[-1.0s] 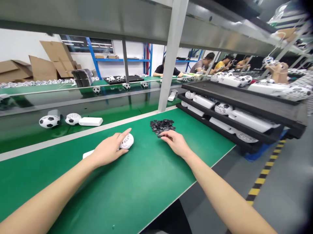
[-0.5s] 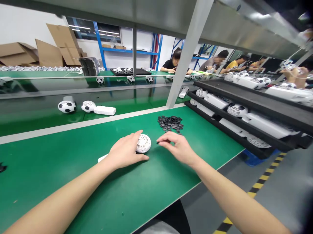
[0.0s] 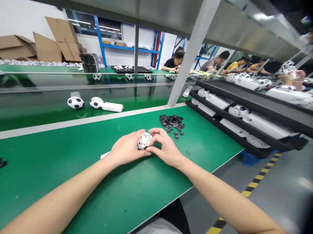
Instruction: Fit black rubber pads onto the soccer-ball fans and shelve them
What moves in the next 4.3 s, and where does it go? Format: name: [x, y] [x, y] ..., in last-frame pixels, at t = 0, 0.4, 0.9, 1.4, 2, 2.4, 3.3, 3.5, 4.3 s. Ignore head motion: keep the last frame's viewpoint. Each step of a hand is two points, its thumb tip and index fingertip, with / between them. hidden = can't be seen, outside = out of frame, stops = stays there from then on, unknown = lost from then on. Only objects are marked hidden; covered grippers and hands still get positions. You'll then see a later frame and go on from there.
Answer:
white soccer-ball handheld fan: [137, 144] [139, 144] [139, 147] [139, 150] [139, 150] [140, 148] [143, 142] [144, 144] [148, 143]
black rubber pad: [146, 148] [145, 148] [146, 151] [146, 154] [145, 157] [144, 156] hidden hidden hidden
black rubber pad: hidden hidden [176, 136] [163, 147] [156, 154] [155, 154] [142, 157] [140, 158] hidden
black rubber pad: hidden hidden hidden hidden hidden hidden [158, 153] [153, 157] [154, 159]
left hand: [152, 152]/[148, 135] [150, 150]/[148, 136] [154, 153]/[146, 138] [155, 160]/[152, 139] [157, 162]/[151, 146] [157, 157]/[153, 147] [147, 165]/[155, 149] [145, 166]/[155, 151] [155, 165]/[156, 152]
right hand: [148, 149]/[151, 146] [146, 150]/[147, 134] [177, 138]/[175, 137] [166, 147]/[164, 147] [157, 155]/[158, 154] [156, 154]/[157, 145] [160, 153]/[158, 152] [154, 156]/[154, 157] [163, 142]/[166, 140]

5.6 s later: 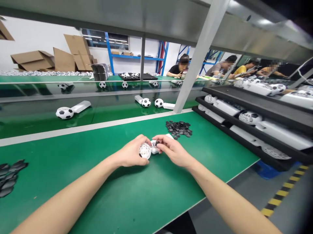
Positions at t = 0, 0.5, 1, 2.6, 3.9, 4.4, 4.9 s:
white soccer-ball handheld fan: [154, 147] [157, 144] [157, 144] [145, 137] [92, 109] stops
white soccer-ball handheld fan: hidden hidden hidden [40, 110] [25, 109] hidden hidden
black rubber pad: [157, 143] [155, 153] [152, 154] hidden hidden hidden hidden
left hand: [148, 161]/[151, 146] [152, 160]/[152, 146] [153, 158]/[153, 147] [146, 134]/[148, 138] [63, 106]/[56, 108] unknown
right hand: [157, 145]/[153, 142] [157, 153]/[156, 153] [153, 155]/[156, 154] [155, 150]/[152, 136] unknown

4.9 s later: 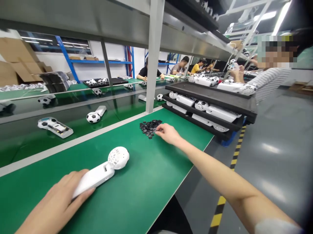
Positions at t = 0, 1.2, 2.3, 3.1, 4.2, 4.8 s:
white soccer-ball handheld fan: hidden [93, 174] [91, 169] [103, 166] [101, 156] [101, 155]
black rubber pad: [156, 132] [137, 144] [123, 164] [124, 163] [119, 160] [118, 159]
black rubber pad: hidden hidden hidden [148, 137] [134, 144] [133, 150]
right hand: [155, 134]/[155, 133] [139, 144]/[137, 143] [125, 165]/[122, 148] [147, 138]/[148, 137] [135, 144]/[133, 143] [134, 149]/[134, 149]

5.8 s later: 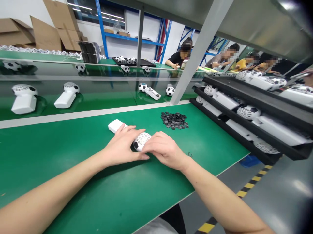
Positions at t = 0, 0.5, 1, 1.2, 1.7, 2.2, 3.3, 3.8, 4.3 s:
white soccer-ball handheld fan: [131, 136] [132, 136] [132, 136] [133, 136] [135, 136] [139, 135] [140, 134] [141, 135] [144, 135]
black rubber pad: [143, 150] [144, 147] [143, 149] [143, 149] [140, 151] [137, 151] hidden [136, 150] hidden
black rubber pad: hidden hidden hidden hidden [171, 125] [153, 137] [148, 148] [147, 150] [141, 149]
left hand: [146, 157]/[146, 133] [148, 152]/[145, 135] [148, 152]/[145, 136] [147, 154]/[146, 135] [147, 156]/[147, 137] [148, 157]/[150, 139] [148, 152]/[150, 137] [149, 155]/[150, 141] [143, 152]/[147, 137]
right hand: [148, 149]/[143, 153] [144, 148]/[143, 132] [144, 152]/[146, 135] [146, 146]/[147, 134] [173, 128]/[170, 128] [154, 137]/[151, 136] [147, 151]/[150, 141] [165, 124]/[165, 123] [170, 128]/[167, 127]

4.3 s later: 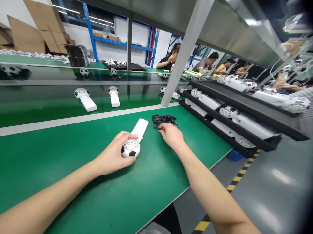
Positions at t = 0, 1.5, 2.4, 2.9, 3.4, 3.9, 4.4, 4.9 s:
white soccer-ball handheld fan: [135, 139] [138, 138] [138, 138] [138, 138] [135, 135] [131, 134] [132, 134] [133, 136]
black rubber pad: [132, 153] [128, 151] [127, 151] [128, 151] [121, 146] [118, 142] [121, 146] [122, 148]
black rubber pad: [160, 129] [138, 148] [137, 146] [137, 146] [133, 143] [128, 139] [131, 142] [131, 144]
left hand: [134, 157]/[139, 141] [135, 152]/[137, 140] [137, 148]/[137, 139] [136, 150]/[137, 141] [133, 145]/[131, 137] [130, 142]/[128, 133] [129, 148]/[131, 135] [129, 149]/[131, 136]
right hand: [161, 130]/[159, 129] [140, 147]/[139, 147] [137, 146]/[141, 144] [136, 145]/[144, 144] [139, 145]/[136, 143] [139, 155]/[129, 140] [137, 160]/[130, 140] [137, 162]/[129, 142]

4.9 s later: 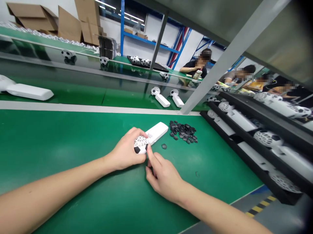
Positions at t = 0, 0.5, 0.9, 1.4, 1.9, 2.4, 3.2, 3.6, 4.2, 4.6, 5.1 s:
white soccer-ball handheld fan: [150, 138] [133, 140] [128, 142] [148, 144] [152, 143] [152, 143] [132, 146] [112, 152] [139, 124] [140, 85] [145, 87]
white soccer-ball handheld fan: [23, 90] [23, 90] [23, 90] [23, 90] [23, 90] [23, 90] [23, 90] [23, 90] [23, 90] [23, 90] [50, 83]
left hand: [143, 152]/[147, 139] [137, 129]/[136, 124] [130, 122]/[132, 124] [131, 121]/[134, 121] [148, 149]/[146, 134] [148, 149]/[145, 134] [150, 151]/[147, 141] [146, 140]/[140, 135] [142, 118]/[138, 123] [137, 97]/[133, 97] [82, 98]/[81, 94]
right hand: [149, 168]/[145, 145] [152, 154]/[150, 140] [154, 151]/[153, 139] [154, 150]/[155, 136] [151, 154]/[150, 139] [150, 156]/[148, 139] [150, 155]/[150, 140] [155, 149]/[156, 137] [152, 151]/[150, 140] [149, 157]/[144, 147] [149, 158]/[144, 156]

